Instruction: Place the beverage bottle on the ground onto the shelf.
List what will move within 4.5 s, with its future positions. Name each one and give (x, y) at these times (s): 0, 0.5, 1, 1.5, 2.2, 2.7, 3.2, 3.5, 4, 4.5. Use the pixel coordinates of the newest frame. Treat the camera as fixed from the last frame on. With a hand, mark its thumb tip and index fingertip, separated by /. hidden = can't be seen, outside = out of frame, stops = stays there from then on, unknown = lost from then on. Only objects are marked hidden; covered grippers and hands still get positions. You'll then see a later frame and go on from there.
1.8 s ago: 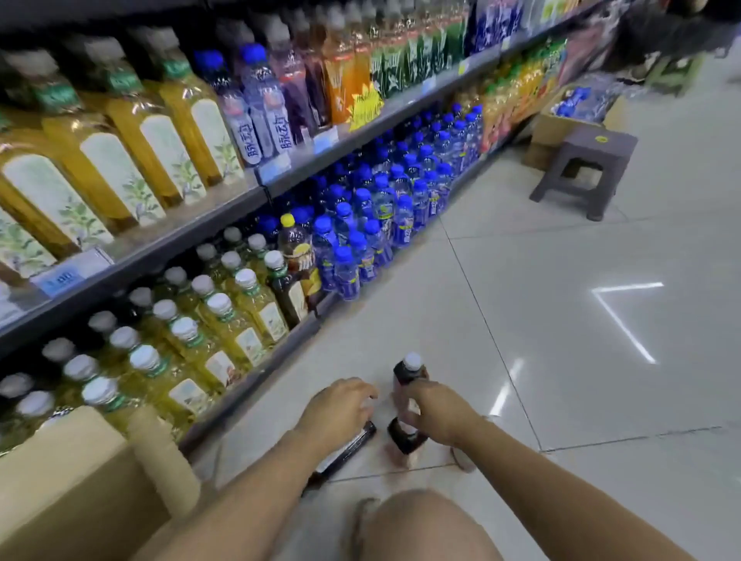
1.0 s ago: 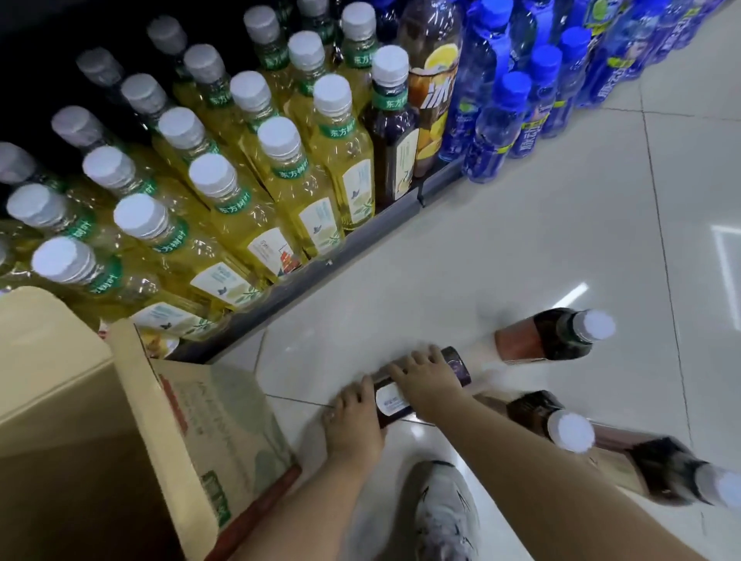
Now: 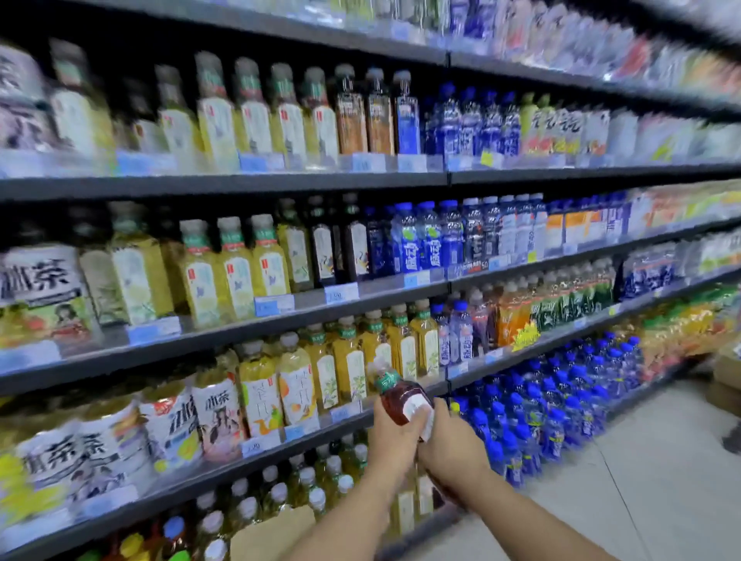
dark tea bottle with white label: (415, 426) (347, 287) (329, 242) (316, 237) (332, 240) stops
dark tea bottle with white label: outside outside outside outside outside outside outside outside outside (433, 451)
left hand: (429, 409)/(401, 395) (327, 260)/(332, 279) (316, 298)/(305, 269) (317, 325)/(306, 311) (318, 321)/(303, 298) (354, 311)/(349, 289) (493, 518)/(487, 524) outside outside/(495, 559) (453, 430)/(436, 408)
right hand: (411, 440)/(428, 413) (334, 301)/(352, 268) (311, 235)/(342, 226) (302, 252)/(335, 229) (323, 268)/(343, 263) (366, 289)/(373, 284) (529, 535)/(531, 522) outside outside (418, 378)/(427, 363)

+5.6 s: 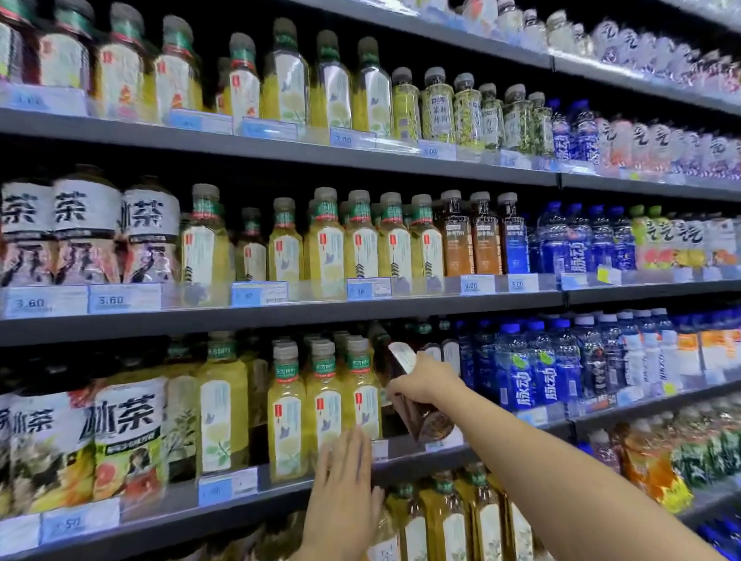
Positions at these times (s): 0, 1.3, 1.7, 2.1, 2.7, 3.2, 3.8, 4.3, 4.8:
dark tea bottle with white label: (415, 391) (394, 368) (396, 374) stops
dark tea bottle with white label: hidden hidden hidden hidden outside outside outside (491, 507) (474, 386)
left hand: (387, 477)/(369, 424) (377, 500)/(359, 454) (380, 492)/(359, 450) outside outside outside outside (497, 449)/(470, 452) (432, 467)/(414, 419)
right hand: (389, 388)/(416, 359) (386, 408)/(403, 401) (404, 402)/(410, 394) outside outside outside outside (477, 544)/(494, 447) (455, 384)/(482, 364)

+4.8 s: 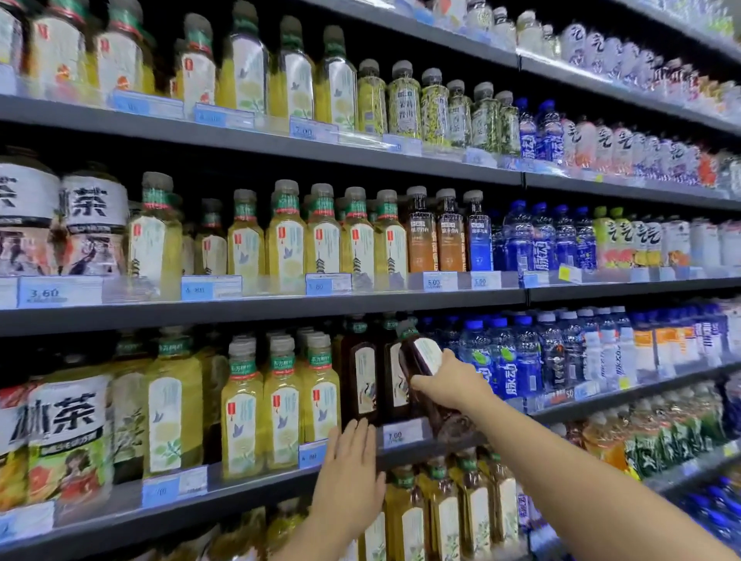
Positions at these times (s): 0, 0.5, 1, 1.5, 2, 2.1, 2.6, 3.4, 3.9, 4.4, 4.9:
dark tea bottle with white label: (434, 382) (437, 359) (427, 362) stops
dark tea bottle with white label: outside outside outside outside outside outside outside outside outside outside (449, 487)
left hand: (389, 463)/(374, 415) (385, 502)/(367, 459) (385, 496)/(364, 448) (387, 494)/(367, 442) (387, 491)/(367, 438) (387, 489)/(366, 438) outside outside outside outside (451, 446)/(436, 454)
right hand: (414, 380)/(443, 360) (421, 359)/(455, 338) (412, 377)/(451, 351) (435, 403)/(440, 395) (423, 394)/(434, 389) (420, 387)/(431, 390) outside outside outside (528, 531)/(532, 506) (432, 531)/(453, 448)

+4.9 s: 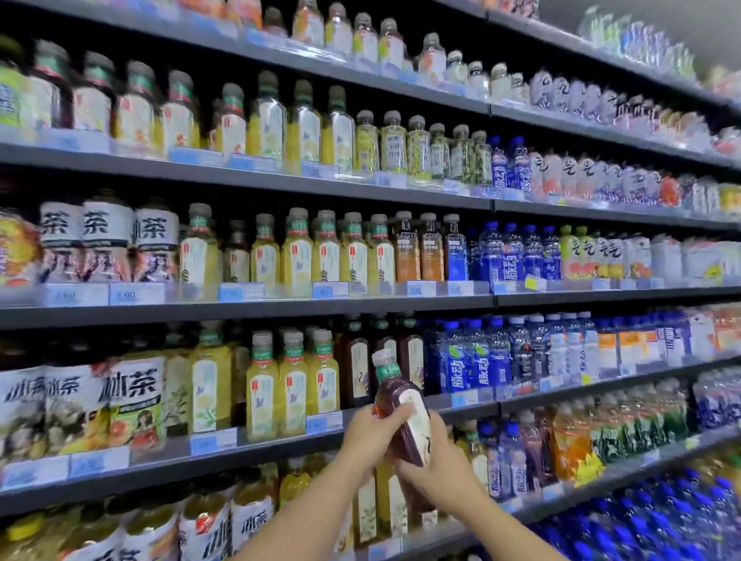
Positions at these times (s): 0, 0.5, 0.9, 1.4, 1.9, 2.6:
dark tea bottle with white label: (408, 430) (360, 357) (351, 357) (350, 354) (361, 356) (365, 358)
left hand: (413, 407)/(405, 415) (333, 433)/(322, 391) (334, 454)/(316, 422) (334, 458)/(317, 421) (334, 454)/(317, 416) (333, 452)/(318, 416)
right hand: (397, 463)/(417, 411) (358, 374)/(384, 344) (351, 374)/(378, 345) (354, 377)/(371, 351) (362, 384)/(385, 369) (352, 383)/(387, 373)

